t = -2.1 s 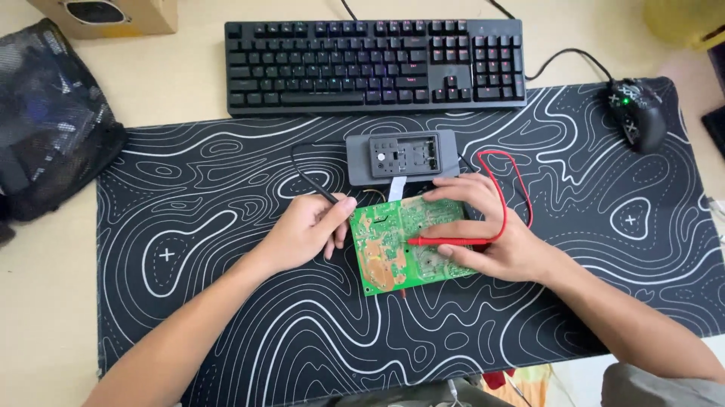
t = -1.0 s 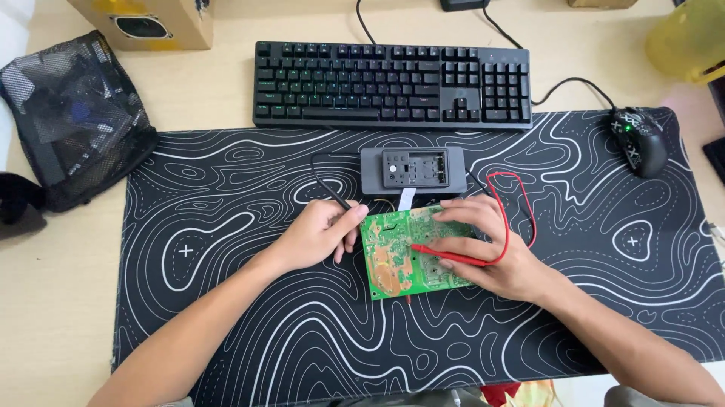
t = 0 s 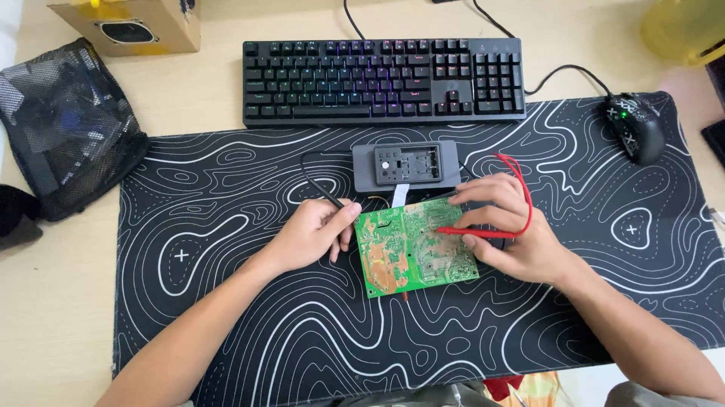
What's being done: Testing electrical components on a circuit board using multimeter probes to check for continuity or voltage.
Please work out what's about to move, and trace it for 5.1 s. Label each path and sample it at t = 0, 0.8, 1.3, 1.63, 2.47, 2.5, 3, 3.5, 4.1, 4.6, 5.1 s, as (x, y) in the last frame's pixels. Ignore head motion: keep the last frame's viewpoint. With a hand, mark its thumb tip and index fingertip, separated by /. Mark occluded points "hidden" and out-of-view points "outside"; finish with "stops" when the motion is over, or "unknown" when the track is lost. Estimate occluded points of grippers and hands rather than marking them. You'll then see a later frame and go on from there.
red multimeter probe: (475, 233) (493, 219) stops
right hand: (461, 233)/(454, 228) (481, 222)/(471, 219) (486, 221)/(472, 218) stops

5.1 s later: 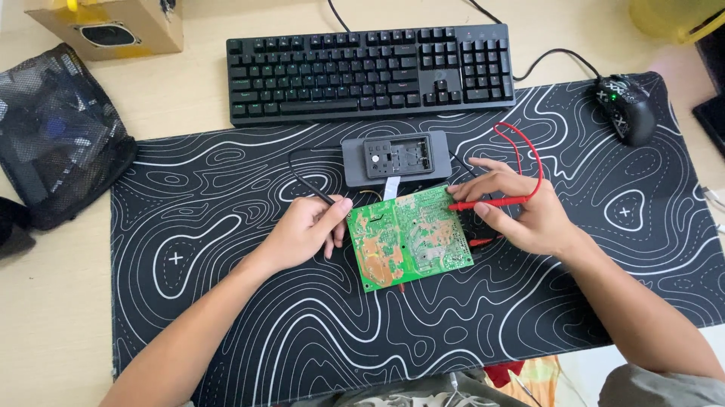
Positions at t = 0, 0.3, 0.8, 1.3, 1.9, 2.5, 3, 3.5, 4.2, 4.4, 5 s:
red multimeter probe: (488, 203) (488, 204) (489, 203) (487, 204) (487, 205) (490, 204) (489, 206) (491, 213) (480, 205) (479, 205) (472, 207)
left hand: (346, 201)/(344, 234) (348, 201)/(344, 236) (346, 202)/(344, 235) (346, 201)/(343, 236) (344, 203)/(342, 235) (345, 203)/(343, 235) (346, 202)/(344, 236) (347, 203)/(345, 235) (349, 202)/(339, 245) (349, 204)/(339, 249) (349, 204)/(342, 244)
right hand: (476, 205)/(464, 205) (476, 205)/(464, 205) (476, 205)/(463, 203) (474, 206)/(461, 204) (476, 208)/(462, 208) (476, 205)/(464, 205) (477, 208)/(464, 209) (477, 215)/(464, 218) (466, 212)/(459, 201) (466, 212)/(460, 201) (461, 215)/(453, 203)

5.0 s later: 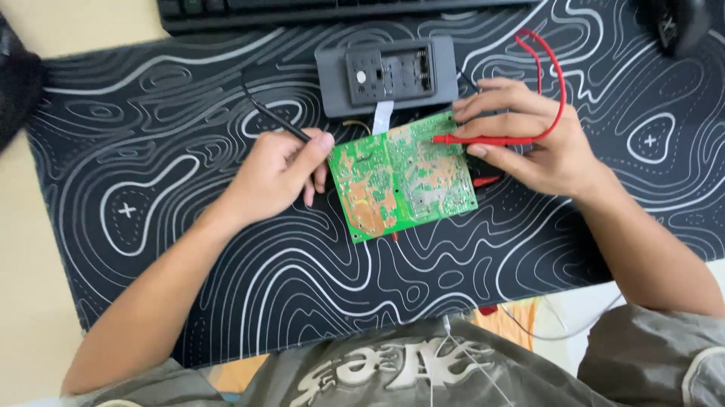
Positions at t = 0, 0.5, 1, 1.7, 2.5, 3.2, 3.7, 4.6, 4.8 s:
red multimeter probe: (483, 140) (482, 135) (489, 135) (499, 131) (492, 135) (509, 130) (492, 131) (505, 128) (504, 128)
left hand: (330, 140)/(324, 188) (325, 137)/(329, 174) (325, 138)/(330, 175) (324, 138)/(330, 173) (325, 138)/(329, 174) (325, 137)/(329, 171) (325, 137)/(325, 176) (324, 136)/(331, 171) (325, 136)/(330, 171)
right hand: (468, 151)/(459, 135) (467, 143)/(455, 131) (473, 139)/(459, 131) (480, 136)/(466, 127) (476, 140)/(463, 132) (491, 135)/(476, 127) (479, 135)/(462, 130) (489, 131)/(472, 129) (490, 132)/(473, 130)

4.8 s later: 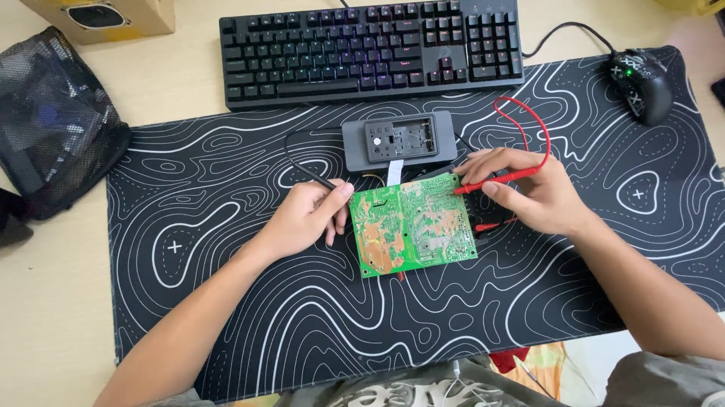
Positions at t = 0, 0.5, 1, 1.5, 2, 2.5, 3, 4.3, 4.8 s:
right hand: (483, 184)/(469, 183) (489, 181)/(473, 182) (485, 180)/(471, 178) (481, 182)/(470, 182) (484, 178)/(471, 180) (476, 176)/(465, 174) (480, 169)/(472, 172) (473, 176)/(465, 173) (478, 178)/(469, 175)

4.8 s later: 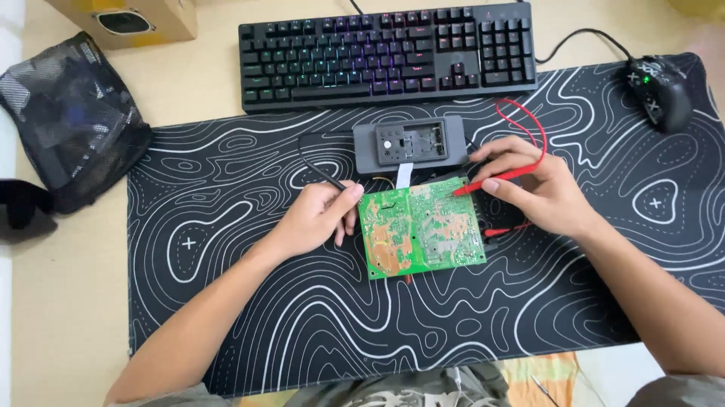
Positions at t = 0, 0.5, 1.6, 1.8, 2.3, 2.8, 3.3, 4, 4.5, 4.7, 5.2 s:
red multimeter probe: (495, 180) (493, 180) (478, 190) (473, 196) (454, 208) (454, 210) (451, 216) (473, 207) (464, 217) (469, 215) (479, 212)
right hand: (486, 184)/(477, 181) (483, 182)/(476, 182) (472, 194)/(455, 185) (466, 201)/(448, 191) (458, 212)/(430, 198) (462, 215)/(432, 202) (458, 221)/(429, 210) (479, 209)/(452, 205) (470, 217)/(444, 213) (474, 215)/(448, 213) (484, 214)/(457, 213)

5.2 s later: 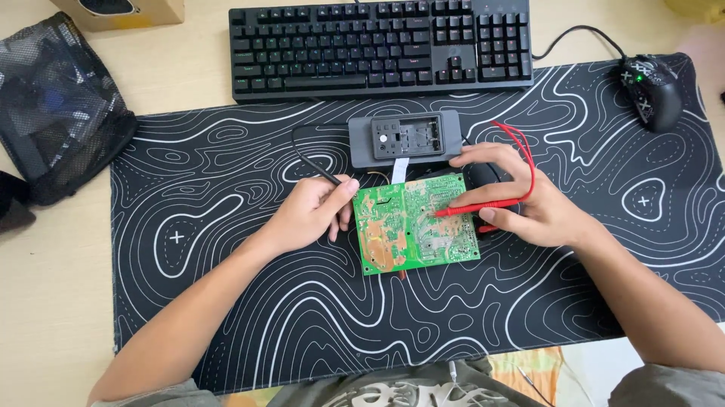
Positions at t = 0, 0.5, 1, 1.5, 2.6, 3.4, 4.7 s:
red multimeter probe: (476, 207) (482, 207) (464, 224) (462, 219) (498, 189) (505, 194) (504, 193)
right hand: (481, 209)/(454, 208) (484, 209)/(458, 208) (465, 226)/(438, 226) (464, 219)/(438, 219) (506, 193)/(477, 191) (502, 194)/(483, 201) (474, 206)/(472, 202)

